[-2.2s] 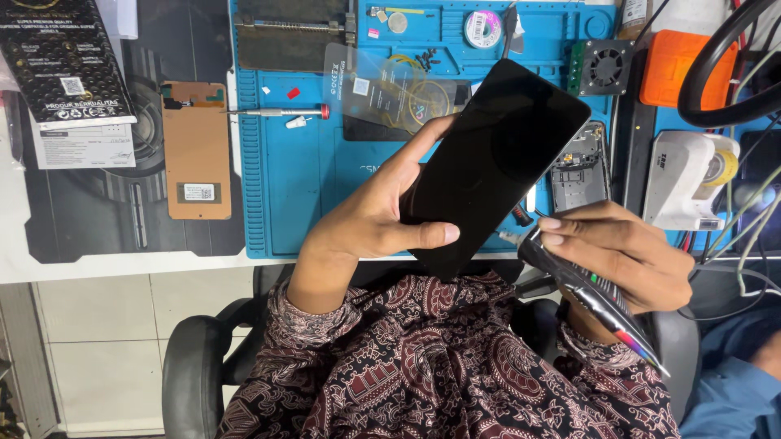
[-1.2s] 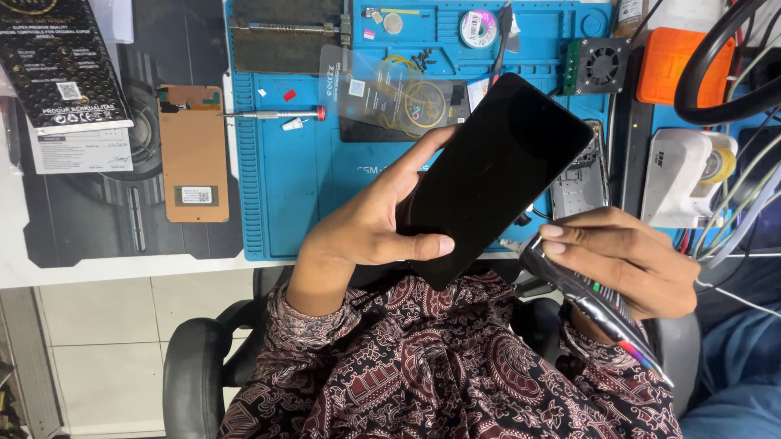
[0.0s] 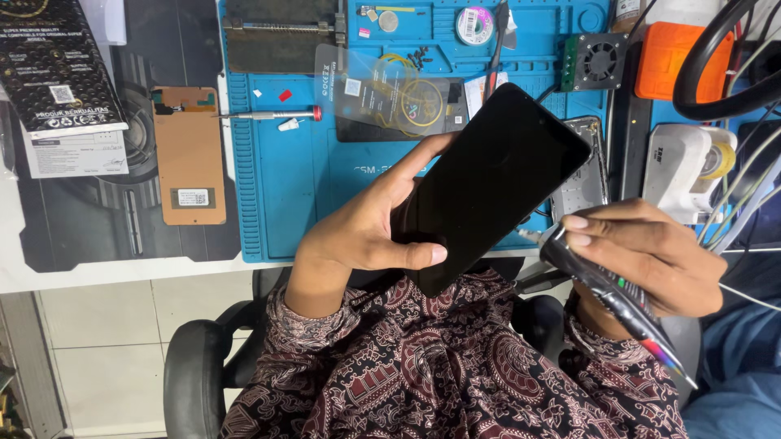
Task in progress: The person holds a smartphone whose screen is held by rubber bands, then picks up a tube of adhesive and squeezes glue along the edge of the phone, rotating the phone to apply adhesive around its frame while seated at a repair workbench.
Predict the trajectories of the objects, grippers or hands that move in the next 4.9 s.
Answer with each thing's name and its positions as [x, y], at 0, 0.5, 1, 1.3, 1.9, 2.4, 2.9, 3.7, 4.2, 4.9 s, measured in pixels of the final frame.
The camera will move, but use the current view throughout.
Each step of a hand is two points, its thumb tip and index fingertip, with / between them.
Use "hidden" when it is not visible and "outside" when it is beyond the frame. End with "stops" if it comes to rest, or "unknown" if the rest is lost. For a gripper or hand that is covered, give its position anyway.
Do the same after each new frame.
black smartphone: [489, 188] [490, 190] [486, 192] [485, 193] [485, 194] [485, 194] [478, 197] [460, 196] stops
black adhesive tube: [609, 294] [613, 297] [602, 304] [598, 308] [604, 302] [617, 296] [612, 291] [581, 288] [592, 281] [594, 280]
left hand: [439, 259]/[447, 138] [438, 261]/[448, 142] [438, 261]/[446, 144] [437, 261]/[446, 145] [437, 262]/[448, 145] [437, 261]/[449, 141] [431, 260]/[448, 146] [420, 256]/[441, 145] stops
right hand: [565, 245]/[592, 222] [576, 257]/[602, 235] [565, 277]/[567, 239] [572, 287]/[568, 241] [555, 263]/[570, 230] [572, 253]/[596, 228] [562, 247]/[587, 217] [615, 310]/[572, 225] [601, 303]/[572, 222] [577, 301]/[567, 220]

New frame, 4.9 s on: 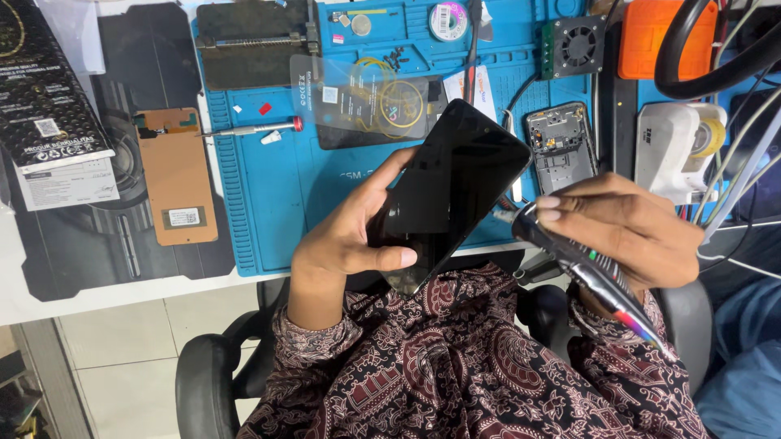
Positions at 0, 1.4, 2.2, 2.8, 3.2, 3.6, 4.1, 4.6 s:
black adhesive tube: [585, 271] [682, 192] [569, 279] [566, 279] [564, 283] [577, 273] stops
left hand: [411, 261]/[431, 147] [400, 267]/[436, 160] [406, 264]/[433, 153] [408, 264]/[436, 152] [409, 264]/[435, 153] [406, 264]/[433, 153] [410, 265]/[437, 159] [415, 269]/[442, 161]
right hand: [568, 294]/[554, 212] [632, 192]/[633, 154] [537, 256]/[546, 220] [534, 253]/[543, 219] [533, 254]/[544, 220] [534, 239]/[552, 208] [545, 240]/[566, 208] [559, 263]/[566, 213]

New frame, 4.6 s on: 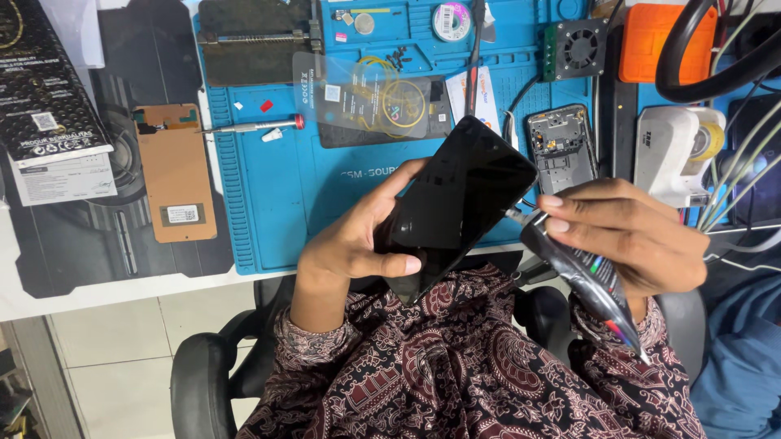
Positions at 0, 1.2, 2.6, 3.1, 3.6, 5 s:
black smartphone: [454, 209] [456, 212] [435, 235] [442, 240] [445, 245] [445, 246]
black adhesive tube: [581, 276] [604, 275] [615, 217] [631, 220] [620, 249] [607, 254]
left hand: [415, 268]/[442, 162] [416, 272]/[439, 166] [428, 253]/[414, 196] [433, 258]/[416, 202] [434, 266]/[421, 204] [434, 268]/[421, 204]
right hand: [560, 265]/[567, 214] [567, 247]/[587, 211] [634, 191]/[591, 173] [629, 196]/[595, 176] [597, 244]/[572, 203] [619, 259]/[567, 208]

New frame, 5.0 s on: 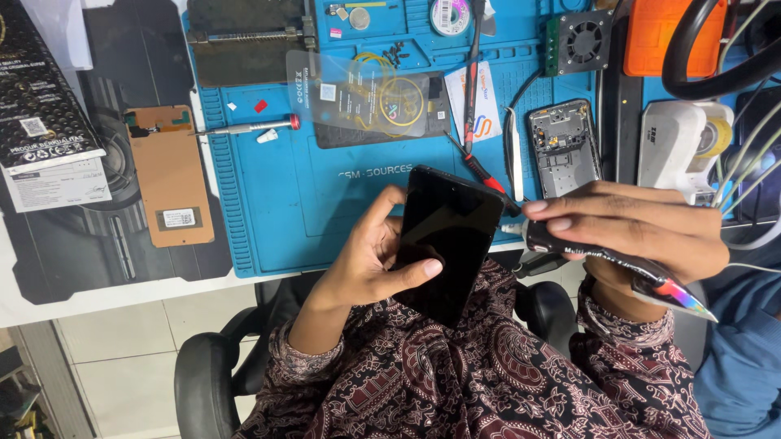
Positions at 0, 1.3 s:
left hand: [435, 267]/[421, 202] [437, 272]/[425, 222]
right hand: [623, 265]/[569, 210] [594, 247]/[582, 214]

